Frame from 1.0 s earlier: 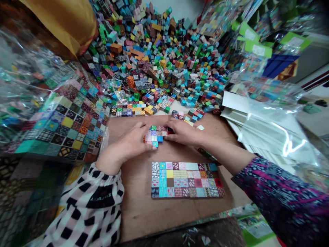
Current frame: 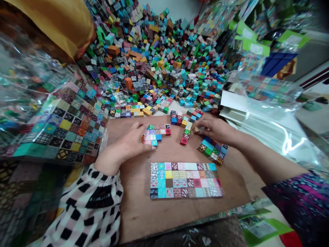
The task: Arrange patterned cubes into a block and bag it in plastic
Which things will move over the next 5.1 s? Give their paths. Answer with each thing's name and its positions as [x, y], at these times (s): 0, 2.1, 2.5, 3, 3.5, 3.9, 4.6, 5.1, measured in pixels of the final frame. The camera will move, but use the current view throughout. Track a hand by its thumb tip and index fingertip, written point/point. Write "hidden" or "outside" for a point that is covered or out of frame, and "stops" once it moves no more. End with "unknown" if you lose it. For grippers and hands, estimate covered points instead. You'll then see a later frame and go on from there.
red and green strip of cubes: [186, 136] hidden [177, 141] [164, 140] stops
single cream cube: [196, 130] [169, 133] [169, 133] hidden hidden hidden hidden hidden
left hand: [154, 147]/[150, 126] [155, 145]/[149, 126] [156, 146]/[151, 125] [155, 146]/[150, 125] [157, 146]/[150, 124] [159, 145]/[151, 124] [165, 143]/[159, 126] [165, 143]/[159, 127]

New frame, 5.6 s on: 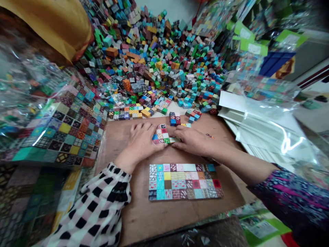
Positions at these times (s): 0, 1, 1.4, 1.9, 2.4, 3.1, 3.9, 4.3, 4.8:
dark blue and red cube cluster: [175, 119] [172, 127] [172, 131] [173, 131] [173, 131] hidden hidden hidden hidden
yellow and teal strip of cubes: hidden hidden hidden [183, 134] [188, 129] stops
left hand: [164, 144]/[157, 128] [165, 144]/[158, 126] [164, 144]/[158, 126] [164, 144]/[158, 127] [164, 144]/[158, 127] [152, 121]/[146, 113] [135, 114]/[136, 112] [137, 116]/[140, 113] [142, 115]/[140, 115]
right hand: [174, 143]/[168, 138] [169, 125]/[168, 124] [169, 129]/[166, 125] [183, 135]/[174, 128] [186, 132]/[183, 126] [178, 145]/[174, 125] [167, 147]/[166, 121] [157, 144]/[155, 126] [156, 145]/[155, 126]

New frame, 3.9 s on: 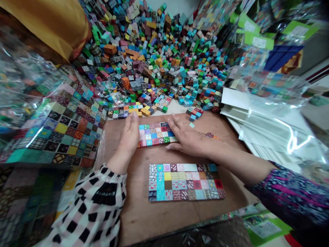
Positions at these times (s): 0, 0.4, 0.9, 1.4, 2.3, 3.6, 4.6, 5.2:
left hand: [134, 113]/[136, 111] [136, 115]/[139, 111] [141, 114]/[140, 114] [156, 128]/[149, 118] [158, 143]/[154, 123] [158, 143]/[155, 123] [157, 141]/[155, 121] [159, 137]/[152, 118]
right hand: [167, 146]/[166, 120] [157, 144]/[156, 125] [156, 144]/[155, 125] [155, 144]/[155, 125] [161, 147]/[154, 124] [171, 144]/[161, 123] [172, 140]/[158, 123] [183, 137]/[173, 120]

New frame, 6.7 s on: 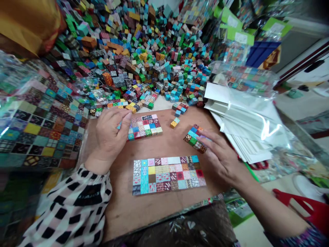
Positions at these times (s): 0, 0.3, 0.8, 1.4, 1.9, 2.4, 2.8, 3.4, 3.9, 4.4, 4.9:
left hand: [130, 116]/[133, 114] [156, 158]/[156, 141] [157, 192]/[152, 160] [154, 195]/[150, 161] [127, 177]/[124, 159] [126, 179]/[126, 165] [125, 179]/[125, 165] [123, 172]/[123, 160] stops
right hand: [203, 154]/[195, 137] [189, 191]/[184, 162] [180, 188]/[172, 165] [178, 190]/[168, 167] [200, 183]/[191, 164] [197, 180]/[189, 163] [194, 182]/[187, 163] [197, 149]/[189, 138] [189, 139]/[184, 132] [187, 118]/[181, 113] [182, 115]/[178, 115]

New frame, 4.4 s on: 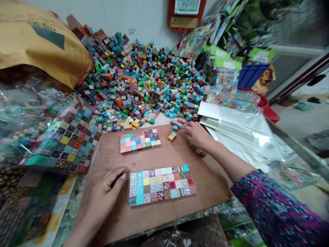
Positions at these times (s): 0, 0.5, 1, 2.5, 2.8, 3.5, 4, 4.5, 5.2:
yellow and teal strip of cubes: [172, 136] [172, 136] [173, 136] [174, 125] [174, 125] [170, 143] stops
red and light blue cube cluster: [178, 124] [177, 123] [177, 123] [178, 122] [177, 128] [177, 142] [177, 142] [175, 142] [175, 144]
dark green ring-patterned cube: hidden hidden hidden hidden hidden hidden [177, 122] [172, 134] hidden
right hand: [184, 132]/[179, 128] [180, 130]/[177, 129] [179, 134]/[174, 133] [171, 129]/[176, 117] [172, 129]/[175, 125] [181, 115]/[182, 116] [173, 125]/[177, 125] [172, 141]/[168, 132] [173, 154]/[168, 140]

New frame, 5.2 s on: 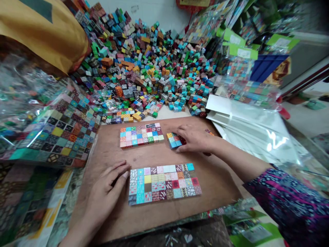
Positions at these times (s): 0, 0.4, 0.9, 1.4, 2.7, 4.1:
small multicolored slab of patterned cubes: [141, 134] [141, 134] [141, 134] [141, 134] [141, 135] [154, 154]
yellow and teal strip of cubes: [172, 140] [171, 142] [170, 135] [169, 135] [172, 126] [172, 126]
red and light blue cube cluster: [178, 140] [179, 142] [176, 135] [175, 136] [179, 128] [179, 128]
left hand: [126, 174]/[129, 167] [125, 173]/[128, 164] [124, 150]/[124, 141] [124, 151]/[124, 142] [121, 133]/[122, 128] [131, 154]/[133, 146]
right hand: [176, 150]/[171, 135] [178, 152]/[176, 142] [174, 143]/[172, 132] [174, 144]/[170, 130] [147, 142]/[149, 126] [166, 158]/[163, 143]

